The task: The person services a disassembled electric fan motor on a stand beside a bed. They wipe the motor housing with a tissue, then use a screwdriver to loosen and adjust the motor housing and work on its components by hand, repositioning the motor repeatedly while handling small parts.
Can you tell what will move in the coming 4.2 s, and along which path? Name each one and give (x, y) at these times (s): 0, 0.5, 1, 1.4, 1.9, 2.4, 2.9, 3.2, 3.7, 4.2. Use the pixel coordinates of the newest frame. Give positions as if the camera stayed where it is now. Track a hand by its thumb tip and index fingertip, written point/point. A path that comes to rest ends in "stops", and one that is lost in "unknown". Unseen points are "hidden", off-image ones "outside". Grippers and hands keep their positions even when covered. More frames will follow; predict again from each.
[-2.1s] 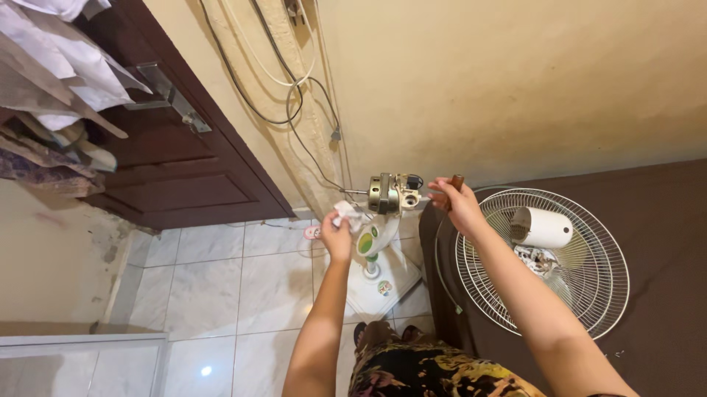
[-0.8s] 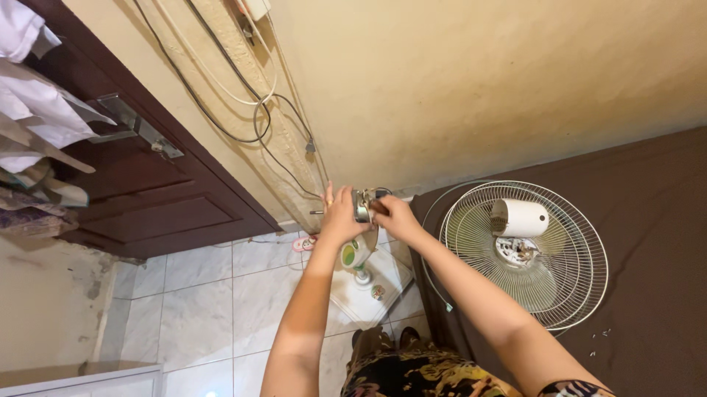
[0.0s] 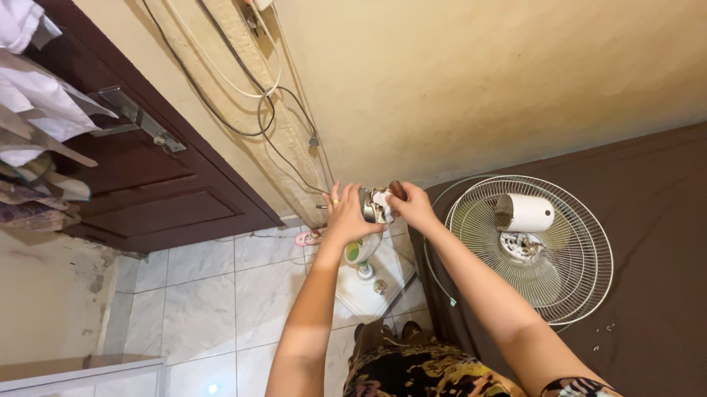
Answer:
metal fan motor: (368, 205) (366, 208) (368, 212) (367, 215) (366, 214) (364, 215) (365, 217) (367, 219) (363, 221) (360, 219)
brown-handled screwdriver: (398, 191) (402, 198) (418, 196) (412, 205) (413, 207) (411, 209) (410, 222) (408, 224) (407, 230) (414, 219)
crumpled white tissue: (382, 203) (387, 228) (387, 228) (387, 228) (387, 228) hidden hidden hidden (377, 225) (376, 225)
left hand: (382, 230)/(357, 186) (379, 217)/(351, 190) (380, 224)/(352, 197) (381, 228)/(357, 200) (379, 227)/(356, 202) (377, 226)/(347, 199) (378, 228)/(348, 202) (381, 228)/(353, 204) (377, 230)/(352, 207) (372, 231)/(346, 207)
right hand: (386, 196)/(389, 195) (393, 200)/(390, 198) (404, 203)/(408, 191) (391, 213)/(397, 203) (394, 211)/(399, 206) (391, 210)/(398, 208) (387, 217)/(397, 219) (386, 218)/(395, 222) (385, 226)/(396, 227) (390, 221)/(394, 222)

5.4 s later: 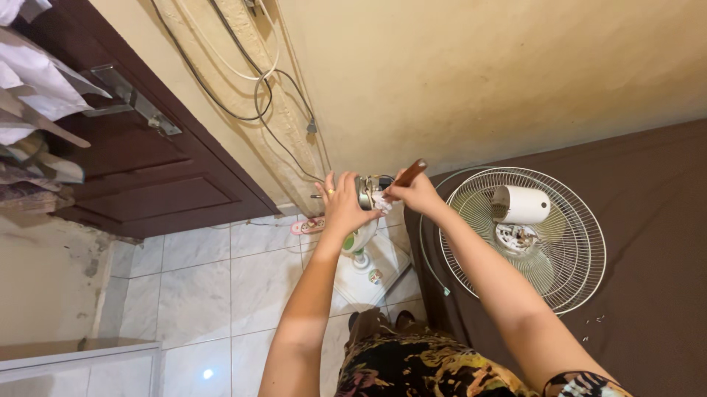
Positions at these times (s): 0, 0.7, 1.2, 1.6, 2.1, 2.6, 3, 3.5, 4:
metal fan motor: (366, 191) (365, 186) (368, 185) (373, 182) (371, 182) (377, 180) (374, 178) (355, 167) (374, 167)
brown-handled screwdriver: (407, 178) (408, 176) (390, 163) (405, 182) (392, 187) (418, 160) (411, 162) (401, 145) (354, 128)
crumpled white tissue: (381, 202) (380, 196) hidden hidden hidden (392, 188) (392, 185) (391, 180) (390, 175)
left hand: (381, 215)/(355, 174) (381, 202)/(354, 170) (381, 205)/(358, 168) (384, 205)/(364, 165) (387, 205)/(362, 155) (389, 206)/(364, 155) (393, 200)/(364, 156) (383, 169)/(394, 135) (363, 139)/(358, 135)
right hand: (387, 186)/(392, 186) (387, 182)/(393, 182) (382, 180)/(388, 177) (391, 188)/(400, 187) (385, 193)/(389, 191) (394, 174)/(401, 173) (389, 173)/(395, 170) (384, 159)/(387, 150) (390, 169)/(389, 166)

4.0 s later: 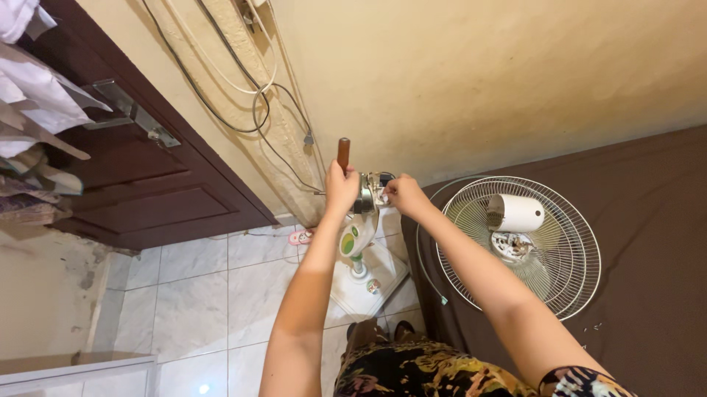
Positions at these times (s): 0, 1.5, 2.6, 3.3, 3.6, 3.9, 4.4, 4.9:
metal fan motor: (367, 192) (371, 207) (361, 214) (364, 218) (359, 221) (353, 219) (359, 215) (365, 211)
brown-handled screwdriver: (344, 156) (349, 178) (337, 185) (338, 191) (335, 194) (333, 193) (339, 185) (341, 173)
crumpled white tissue: (383, 197) (403, 203) (373, 217) (379, 212) (366, 210) (367, 219) (364, 202) hidden
left hand: (354, 165)/(348, 162) (364, 196)/(357, 180) (353, 208)/(351, 191) (353, 215)/(340, 183) (350, 218)/(339, 188) (348, 217)/(336, 188) (354, 200)/(349, 177) (350, 181)/(345, 181)
right hand: (383, 192)/(381, 189) (400, 201)/(397, 191) (384, 226)/(372, 219) (379, 212)/(387, 205) (371, 209)/(368, 201) (370, 218)/(367, 212) (368, 201)/(363, 197) (364, 189)/(363, 183)

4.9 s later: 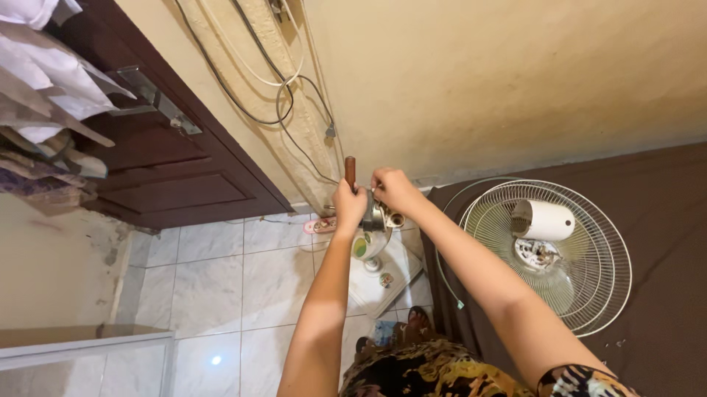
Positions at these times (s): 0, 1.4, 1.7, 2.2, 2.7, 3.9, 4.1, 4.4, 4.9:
metal fan motor: (374, 212) (364, 216) (359, 219) (359, 215) (356, 215) (348, 222) (348, 223) (350, 221) (356, 220)
brown-handled screwdriver: (350, 173) (328, 182) (323, 183) (326, 181) (320, 180) (316, 184) (315, 186) (318, 181) (326, 181)
crumpled white tissue: hidden (394, 194) (377, 208) (380, 208) (377, 212) (376, 231) (376, 234) (378, 227) (349, 188)
left hand: (360, 181)/(355, 181) (340, 189)/(334, 187) (337, 191)/(333, 186) (338, 187)/(334, 187) (333, 185)/(329, 184) (341, 189)/(331, 189) (330, 182)/(329, 186) (323, 176)/(331, 184) (314, 178)/(335, 185)
right hand: (374, 191)/(373, 184) (388, 196)/(385, 187) (384, 222)/(379, 211) (381, 217)/(380, 211) (383, 220)/(374, 211) (377, 185)/(358, 201) (363, 190)/(360, 217) (373, 177)/(351, 203) (362, 161)/(347, 198)

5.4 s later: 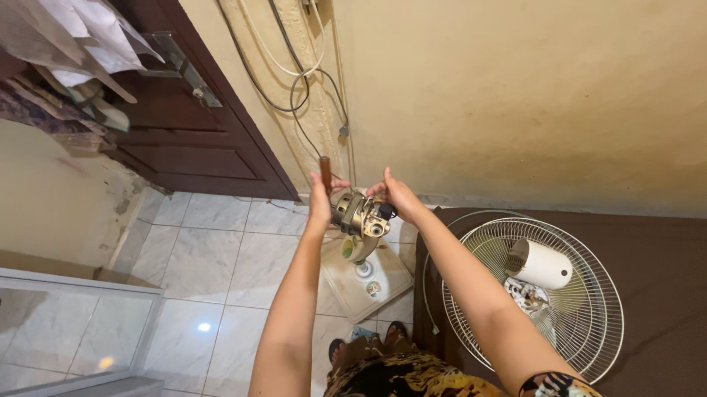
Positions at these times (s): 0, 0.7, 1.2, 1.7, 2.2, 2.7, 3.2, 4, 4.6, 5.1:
metal fan motor: (361, 214) (362, 209) (367, 205) (367, 200) (368, 198) (368, 202) (373, 202) (354, 201) stops
brown-handled screwdriver: (326, 174) (332, 174) (335, 182) (339, 186) (339, 183) (336, 190) (343, 189) (325, 181) (315, 187) (314, 186)
crumpled white tissue: (360, 191) hidden hidden (392, 216) (393, 209) (394, 201) (408, 199) (389, 211) (376, 220) (386, 215)
left hand: (311, 161)/(349, 172) (330, 173)/(337, 181) (357, 205)/(340, 188) (360, 201)/(340, 190) (357, 201)/(336, 194) (356, 203)/(342, 190) (362, 202)/(351, 190) (339, 197)/(334, 181) (328, 197)/(323, 178) (330, 192)/(325, 185)
right hand: (383, 159)/(360, 190) (386, 167)/(365, 192) (384, 190)/(378, 185) (383, 196)/(380, 201) (384, 185)/(381, 179) (385, 179)/(379, 181) (409, 186)/(407, 180) (360, 221)/(357, 207) (366, 215)/(374, 202) (381, 202)/(390, 204)

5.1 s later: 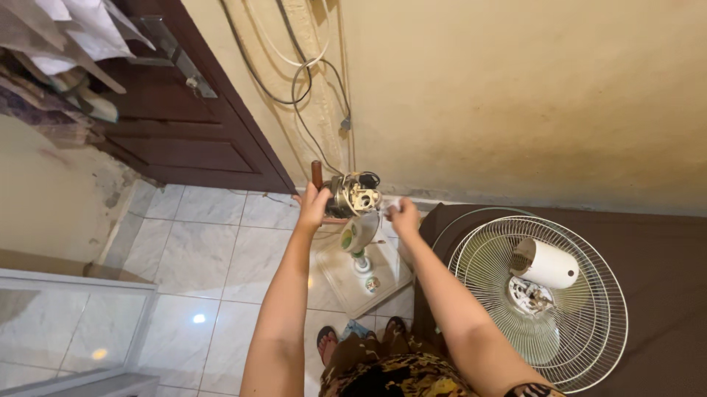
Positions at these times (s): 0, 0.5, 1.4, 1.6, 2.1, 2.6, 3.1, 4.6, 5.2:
metal fan motor: (352, 195) (358, 197) (381, 196) (392, 195) (404, 203) (431, 200) (430, 201) (423, 185) (397, 184)
brown-handled screwdriver: (317, 176) (322, 181) (349, 183) (355, 184) (352, 184) (390, 186) (397, 180) (402, 192) (370, 197)
crumpled white tissue: (389, 207) (389, 206) (414, 207) (427, 180) (426, 178) (443, 180) hidden hidden hidden
left hand: (333, 183)/(327, 176) (342, 188)/(331, 182) (371, 192)/(355, 183) (375, 196)/(358, 190) (371, 193)/(361, 193) (403, 194)/(401, 194) (408, 192)/(403, 193) (410, 215)/(405, 205) (380, 212)/(377, 209)
right hand: (384, 194)/(392, 197) (377, 194)/(382, 188) (408, 193)/(406, 193) (423, 169)/(423, 170) (430, 181)/(430, 172) (445, 174)/(444, 168) (429, 181)/(428, 172) (403, 192)/(425, 175) (379, 200)/(391, 182)

